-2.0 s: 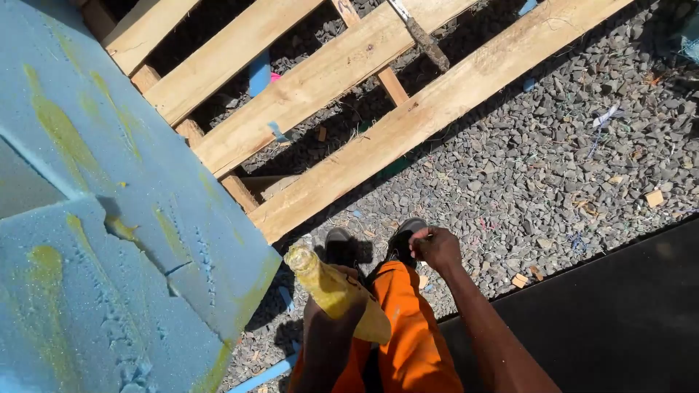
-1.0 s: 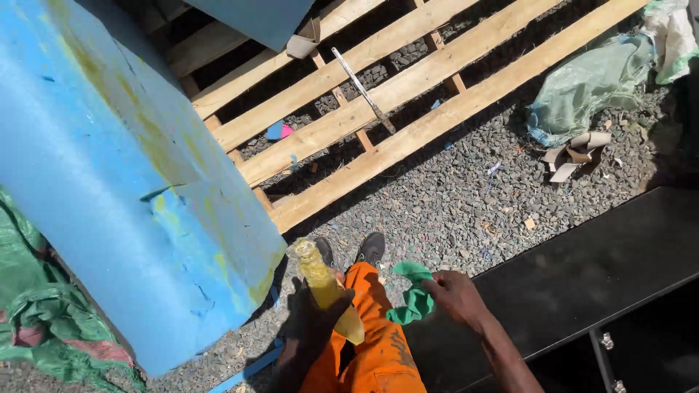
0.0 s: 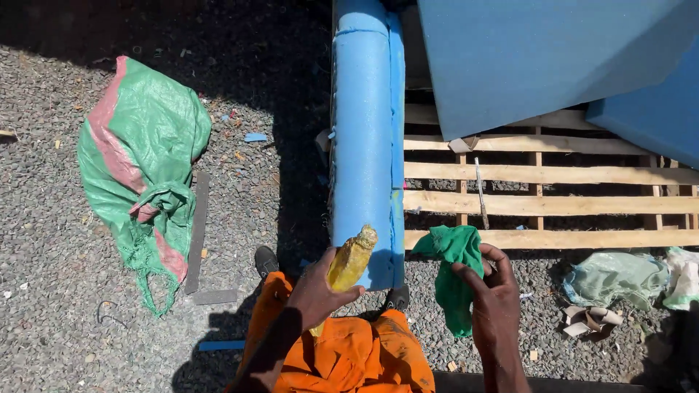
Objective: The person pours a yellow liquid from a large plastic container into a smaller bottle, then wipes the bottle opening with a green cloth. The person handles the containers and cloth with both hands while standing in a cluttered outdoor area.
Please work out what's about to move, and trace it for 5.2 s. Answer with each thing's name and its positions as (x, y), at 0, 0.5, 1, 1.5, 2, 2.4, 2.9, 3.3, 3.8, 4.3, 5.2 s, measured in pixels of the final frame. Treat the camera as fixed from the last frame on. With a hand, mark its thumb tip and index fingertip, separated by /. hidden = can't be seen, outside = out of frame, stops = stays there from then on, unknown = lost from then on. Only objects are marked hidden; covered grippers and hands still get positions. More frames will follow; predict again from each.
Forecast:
small yellow plastic bottle: (346, 270) (202, 210) (222, 65) outside outside outside outside outside outside outside outside
green cloth: (454, 271) (255, 158) outside outside outside outside outside outside outside outside outside
left hand: (364, 291)/(332, 247) (201, 230)/(197, 194) (212, 81)/(220, 59) outside outside outside outside outside outside outside outside
right hand: (458, 267)/(477, 248) (267, 144)/(274, 139) outside outside outside outside outside outside outside outside outside

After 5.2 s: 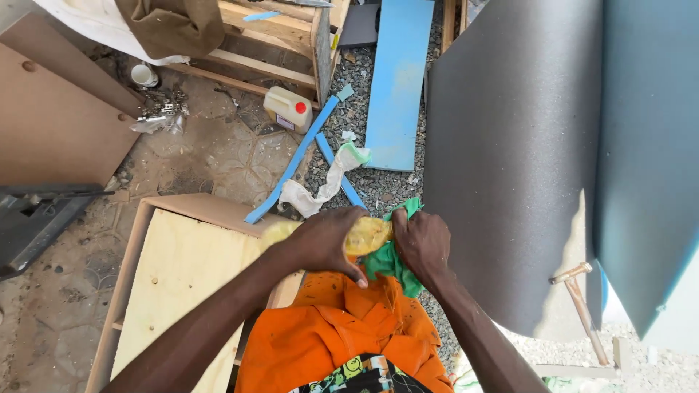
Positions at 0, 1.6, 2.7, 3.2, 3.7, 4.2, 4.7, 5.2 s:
small yellow plastic bottle: (328, 237) (320, 158) hidden (168, 162) (147, 86) outside outside outside
green cloth: (395, 257) (588, 85) hidden (547, 90) stops
large plastic adhesive jug: (287, 109) (287, 109) (285, 115) (269, 104) (284, 39) outside outside outside
red jug cap: (300, 107) (300, 107) hidden (313, 120) (321, 81) outside outside outside
left hand: (363, 292)/(367, 219) (336, 154)/(326, 151) unknown
right hand: (403, 214)/(411, 241) (546, 117)/(584, 96) (276, 122)/(290, 120) (261, 78)/(282, 103) outside/(270, 29) outside outside outside

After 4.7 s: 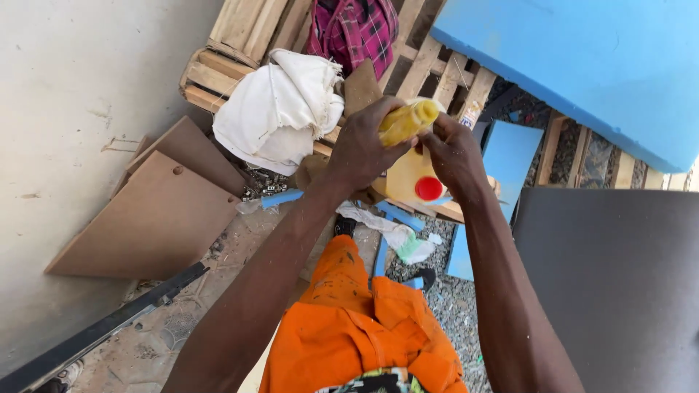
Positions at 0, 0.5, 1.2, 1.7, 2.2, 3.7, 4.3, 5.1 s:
small yellow plastic bottle: (402, 124) (434, 115) (434, 118) (433, 114) (433, 118) (437, 112) (449, 110) (401, 111)
large plastic adhesive jug: (413, 169) (417, 164) (419, 167) (408, 166) (412, 167) (449, 141) (395, 129) (406, 146)
red jug cap: (428, 189) (434, 174) (429, 177) (430, 177) (429, 177) (354, 230) hidden hidden
left hand: (412, 140)/(407, 109) (430, 138)/(438, 108) (429, 138)/(443, 105) (430, 138)/(439, 103) (430, 138)/(438, 108) (430, 134)/(446, 103) (429, 130)/(446, 106) (402, 134)/(407, 108)
right hand: (422, 127)/(415, 117) (443, 166)/(442, 145) (415, 170)/(435, 171) (433, 202)/(427, 161) (413, 183)/(440, 171) (351, 236)/(346, 218) (286, 206)/(290, 195) (426, 113)/(411, 120)

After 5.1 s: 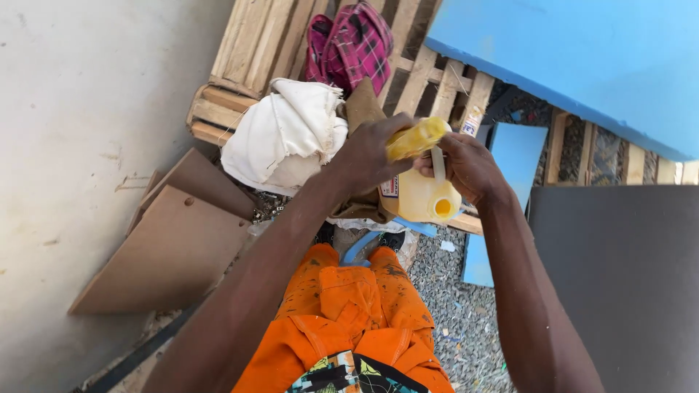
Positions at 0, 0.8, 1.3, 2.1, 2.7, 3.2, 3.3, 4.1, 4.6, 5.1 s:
small yellow plastic bottle: (412, 141) (444, 318) (492, 376) outside outside outside outside outside outside outside
large plastic adhesive jug: (423, 186) (618, 242) outside outside outside outside outside outside outside outside
left hand: (414, 163)/(417, 138) (461, 355)/(462, 320) outside/(509, 383) outside outside outside outside outside outside outside
right hand: (435, 138)/(421, 146) outside outside outside unknown

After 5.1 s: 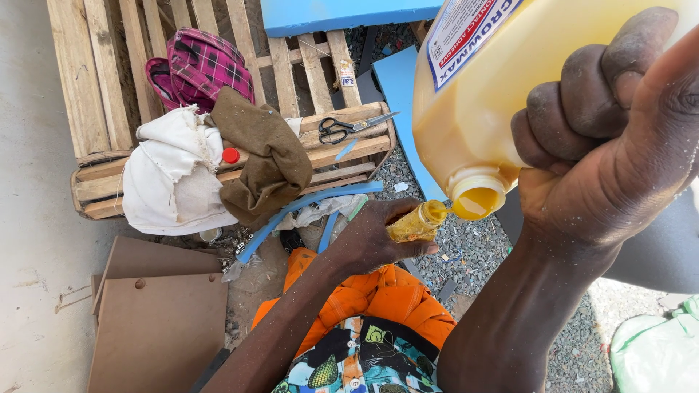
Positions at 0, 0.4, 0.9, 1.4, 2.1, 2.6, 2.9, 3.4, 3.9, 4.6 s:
large plastic adhesive jug: (528, 72) (531, 77) (533, 84) (541, 82) (550, 86) (557, 90) (560, 92) (566, 91) (569, 85) (568, 70)
left hand: (436, 248)/(435, 222) (440, 251)/(438, 225) (442, 253)/(436, 231) (443, 252)/(442, 218) (445, 253)/(445, 208) (443, 253)/(443, 207) (443, 252)/(443, 210) (443, 253)/(445, 210) (445, 250)/(445, 208) (443, 245)/(445, 202)
right hand: (695, 47)/(623, 99) (698, 64)/(631, 104) (697, 74)/(638, 109) outside/(648, 113) outside/(661, 115) outside/(672, 115) outside/(677, 116) outside/(682, 117) outside/(688, 115) outside/(686, 101)

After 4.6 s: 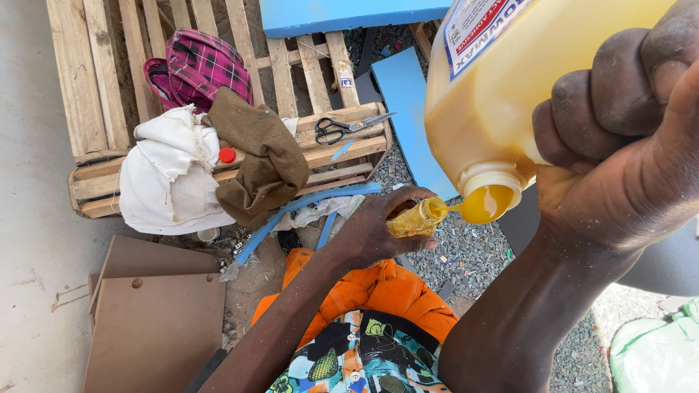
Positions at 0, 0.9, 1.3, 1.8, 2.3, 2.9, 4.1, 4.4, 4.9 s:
left hand: (433, 244)/(436, 202) (432, 242)/(435, 192) (437, 241)/(436, 179) (436, 239)/(434, 172) (436, 238)/(433, 169) (436, 238)/(433, 170) (438, 242)/(436, 176) stops
right hand: (692, 57)/(659, 97) (686, 48)/(665, 92) (688, 45)/(668, 89) (669, 36)/(681, 96) (678, 37)/(678, 91) (675, 34)/(687, 99) (675, 44)/(691, 108) (690, 45)/(687, 105) (681, 41)/(692, 105)

